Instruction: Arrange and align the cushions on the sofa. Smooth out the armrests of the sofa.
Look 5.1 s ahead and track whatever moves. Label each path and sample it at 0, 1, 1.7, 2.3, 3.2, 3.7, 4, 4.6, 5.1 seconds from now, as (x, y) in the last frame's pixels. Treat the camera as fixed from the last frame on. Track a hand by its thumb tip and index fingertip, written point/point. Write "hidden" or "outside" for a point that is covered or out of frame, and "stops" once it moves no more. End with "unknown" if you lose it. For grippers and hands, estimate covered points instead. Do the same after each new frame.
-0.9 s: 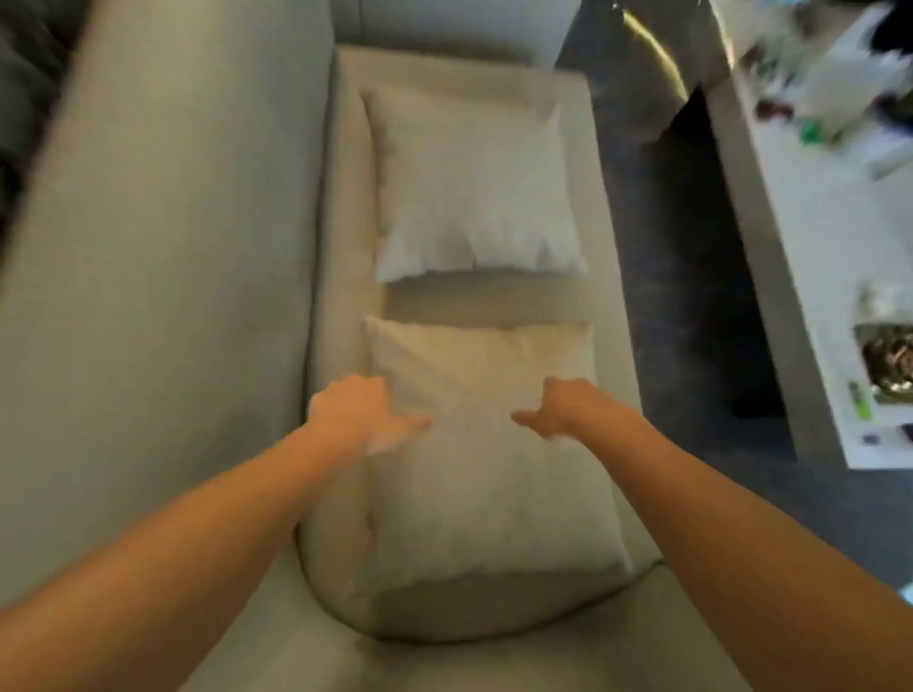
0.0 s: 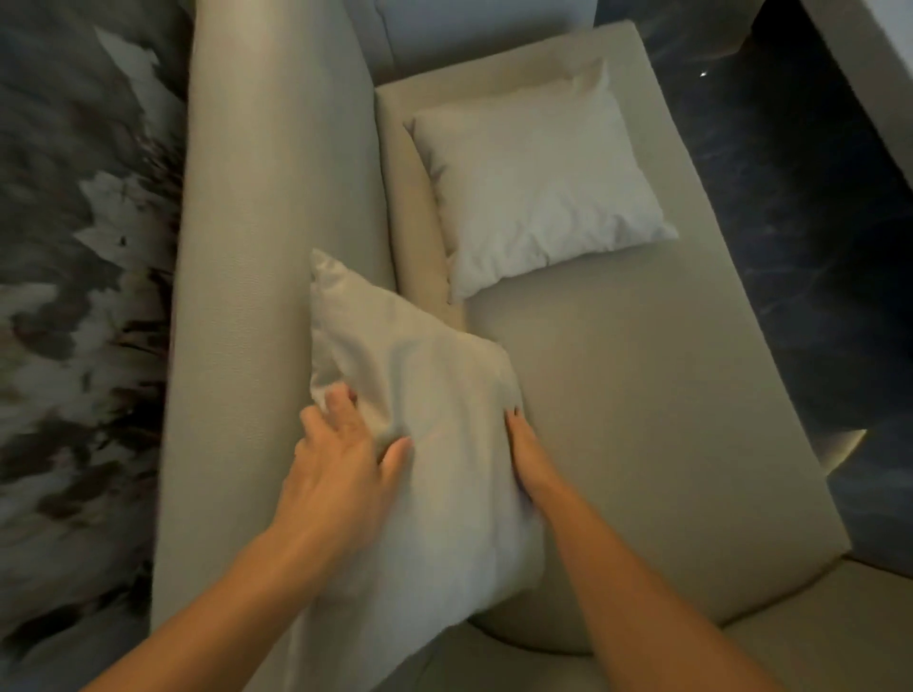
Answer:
light grey square cushion: (421, 464) (355, 361) stops
light grey square cushion: (535, 178) (519, 195) (356, 121) (363, 150) stops
beige curved sofa section: (571, 385) (571, 385) (571, 385) (571, 385) (574, 605) (535, 511) (501, 433) (495, 380) (502, 404)
left hand: (411, 436)/(352, 390) (487, 230)/(454, 221) (349, 160)/(319, 125) (275, 426)/(260, 420) outside outside (298, 656)/(253, 586) (336, 552)/(351, 502) (392, 643)/(364, 562)
right hand: (509, 411)/(512, 409) (540, 221)/(583, 178) (407, 179)/(432, 186) (485, 466)/(485, 433) outside outside outside/(466, 657) outside/(428, 561) outside/(453, 647)

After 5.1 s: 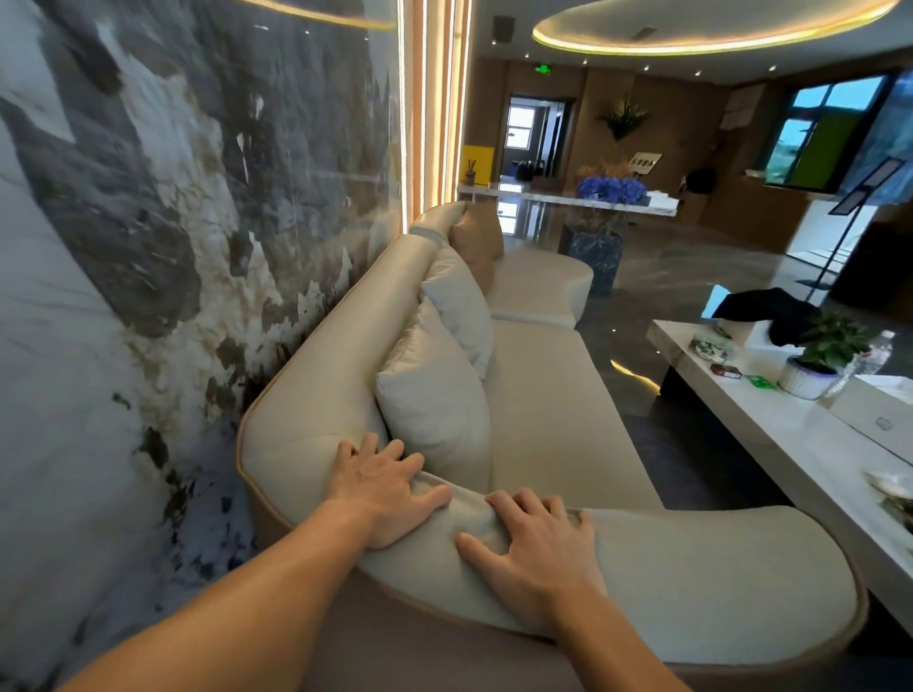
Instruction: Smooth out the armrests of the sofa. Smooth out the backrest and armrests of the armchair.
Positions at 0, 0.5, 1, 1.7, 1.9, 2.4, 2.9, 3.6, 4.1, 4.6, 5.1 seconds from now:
left hand: (448, 486)/(416, 478) (446, 465)/(423, 456) (454, 442)/(443, 455) (382, 464)/(360, 429) (434, 589)/(385, 552) unknown
right hand: (458, 533)/(484, 512) (454, 506)/(478, 463) (461, 454)/(470, 457) (719, 522)/(725, 512) outside unknown

